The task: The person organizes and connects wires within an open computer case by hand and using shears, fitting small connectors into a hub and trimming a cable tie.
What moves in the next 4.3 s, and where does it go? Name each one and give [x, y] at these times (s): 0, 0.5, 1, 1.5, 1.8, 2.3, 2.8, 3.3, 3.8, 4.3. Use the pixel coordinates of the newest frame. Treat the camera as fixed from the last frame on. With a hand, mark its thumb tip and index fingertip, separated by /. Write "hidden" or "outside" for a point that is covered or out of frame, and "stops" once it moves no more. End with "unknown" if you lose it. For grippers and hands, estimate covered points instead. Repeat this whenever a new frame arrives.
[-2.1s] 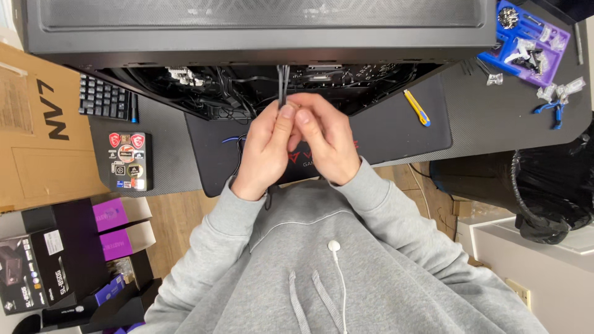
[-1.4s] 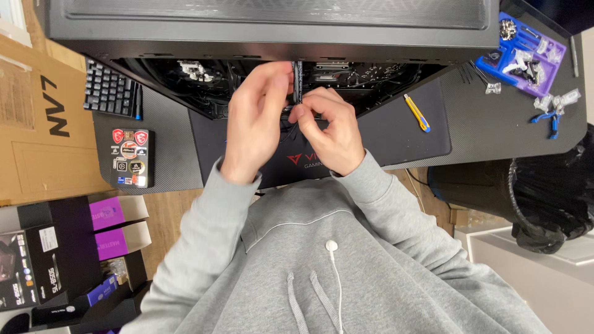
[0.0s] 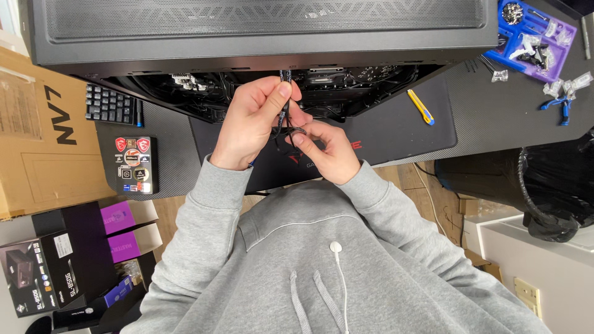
black cable bundle: [284, 109] [282, 111] [283, 114] [282, 115] [284, 116] [287, 120] [287, 119] [294, 102] [291, 87] [294, 78]
left hand: [289, 84]/[301, 97] [286, 86]/[300, 99] [285, 86]/[299, 98] [284, 88]/[298, 101] [284, 90]/[299, 102] [287, 93]/[295, 102] [285, 92]/[293, 109] [284, 94]/[288, 111] [286, 103]/[291, 95] [290, 103]/[303, 117]
right hand: [292, 135]/[290, 141] [295, 143]/[296, 147] [306, 143]/[292, 138] [318, 148]/[303, 150] [307, 154]/[314, 170] [281, 177]/[295, 201] [345, 111]/[334, 130] [309, 82]/[301, 85] [281, 97]/[290, 99] [271, 76]/[260, 108]

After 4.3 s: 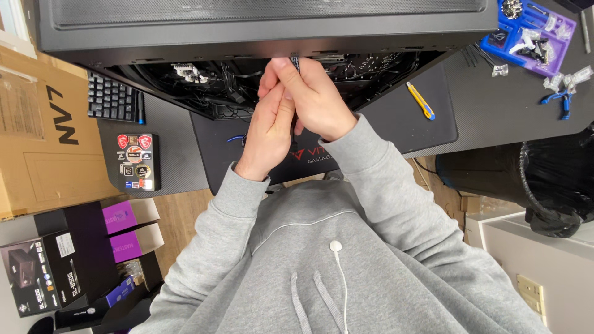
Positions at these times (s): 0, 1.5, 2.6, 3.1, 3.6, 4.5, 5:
black cable bundle: [295, 65] [296, 61] [298, 90] [296, 87] [296, 85] [296, 74] [294, 73]
left hand: [292, 90]/[305, 105] [291, 63]/[295, 67] [289, 56]/[304, 76] [289, 56]/[300, 81] [292, 72]/[307, 80] [296, 87]/[296, 108] [292, 82]/[299, 104]
right hand: [272, 61]/[262, 95] [280, 79]/[292, 101] [306, 92]/[299, 110] [300, 101]/[297, 120] [301, 96]/[300, 120] [293, 107]/[299, 107] [319, 87]/[302, 82]

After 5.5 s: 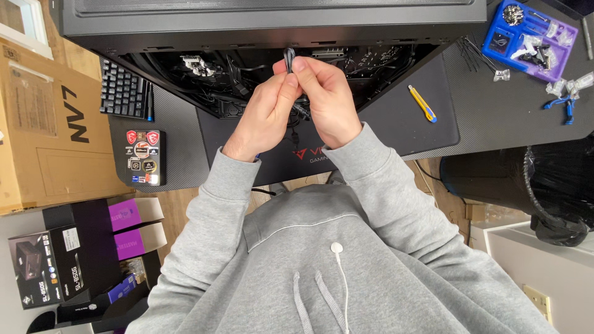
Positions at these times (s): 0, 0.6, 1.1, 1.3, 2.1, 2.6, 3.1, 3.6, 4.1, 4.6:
black cable bundle: [291, 65] [291, 68] [289, 72] [292, 80] [288, 90] [294, 89] [289, 88] [295, 81] [294, 82] [298, 106]
left hand: [294, 80]/[295, 101] [293, 84]/[285, 100] [292, 84]/[288, 100] [289, 88]/[287, 83] [296, 105]/[295, 106] [299, 108]/[285, 122] [281, 100]/[278, 126] [304, 109]/[298, 130] [278, 157]/[254, 131] [270, 175]/[266, 174]
right hand: [296, 63]/[276, 68] [294, 57]/[269, 69] [292, 55]/[283, 75] [295, 56]/[283, 76] [293, 60]/[286, 76] [293, 58]/[284, 79] [293, 61]/[282, 80] [296, 58]/[289, 78] stops

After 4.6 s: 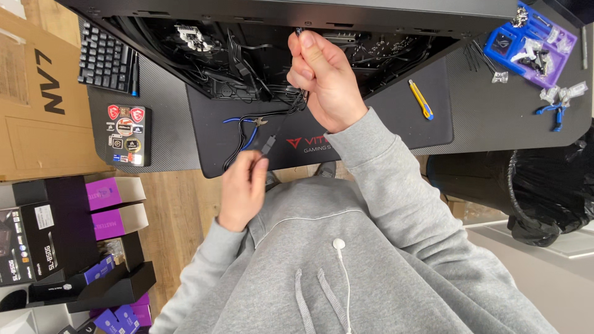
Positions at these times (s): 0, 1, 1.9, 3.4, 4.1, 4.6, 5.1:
black cable bundle: [301, 91] [296, 86] [298, 77] [299, 44] [298, 72] [301, 67] [301, 75]
left hand: [264, 162]/[260, 161] [287, 80]/[280, 110] [297, 98]/[276, 73] [304, 75]/[299, 81] [306, 95]/[293, 77] [306, 76]/[291, 95] [296, 72]/[299, 93]
right hand: [304, 37]/[299, 61] [303, 36]/[297, 57] [303, 37]/[291, 51] [298, 56]/[289, 54] [300, 55]/[282, 55] stops

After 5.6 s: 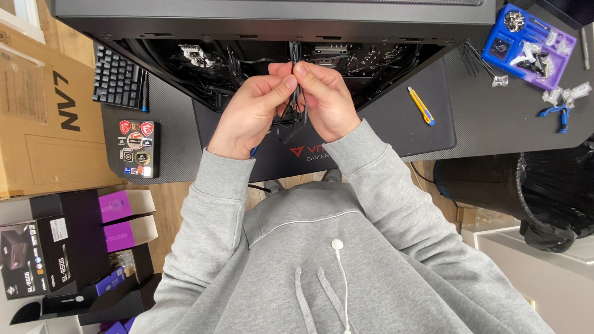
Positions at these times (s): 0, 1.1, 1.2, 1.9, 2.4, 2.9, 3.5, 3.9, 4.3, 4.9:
black cable bundle: [295, 85] [291, 74] [292, 73] [293, 65] [297, 58] [286, 68] [288, 71] [289, 74] [291, 76] [293, 67]
left hand: [295, 78]/[306, 101] [289, 80]/[301, 92] [289, 81]/[302, 92] [295, 83]/[300, 106] [300, 82]/[299, 77] [292, 83]/[295, 105] [270, 115]/[261, 134] [250, 130]/[251, 124] [305, 81]/[303, 110] [295, 79]/[309, 112]
right hand: [297, 66]/[274, 69] [290, 59]/[276, 71] [292, 61]/[276, 71] [295, 64]/[280, 75] [292, 62]/[279, 68] [431, 127]/[415, 129] [473, 69]/[475, 63] [476, 66]/[476, 68] [515, 45]/[514, 42] [390, 109]/[394, 113]

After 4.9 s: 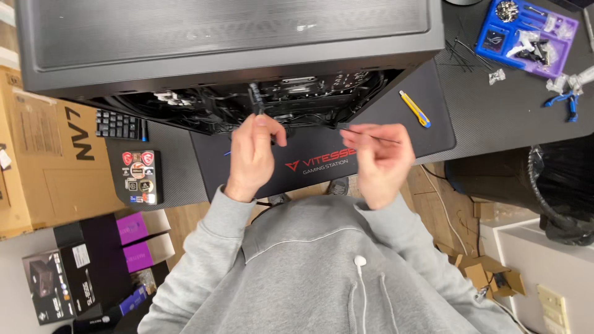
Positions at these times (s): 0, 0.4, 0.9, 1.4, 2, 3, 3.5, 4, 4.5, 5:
black cable bundle: [257, 104] [254, 103] [261, 101] [254, 103] [257, 104] [259, 95] stops
thin black cable tie: [371, 136] [301, 116] [277, 113] [267, 116] [252, 118] [246, 117] [246, 117] [247, 116] [247, 111] [252, 119]
left hand: [260, 115]/[280, 144] [253, 115]/[266, 149] [257, 119]/[270, 134] [250, 120]/[258, 113] [251, 121]/[265, 125] [256, 119]/[264, 131] [258, 119]/[265, 130] [258, 120]/[264, 129] [262, 123]/[262, 124] [262, 122]/[262, 122]
right hand: [362, 132]/[367, 135] [299, 116]/[302, 119] [281, 113]/[278, 113] [274, 116]/[272, 117] [261, 126]/[256, 122] [246, 115]/[232, 110] [245, 117]/[234, 112] [250, 117]/[238, 111] [251, 116]/[241, 111] [255, 124]/[249, 119]

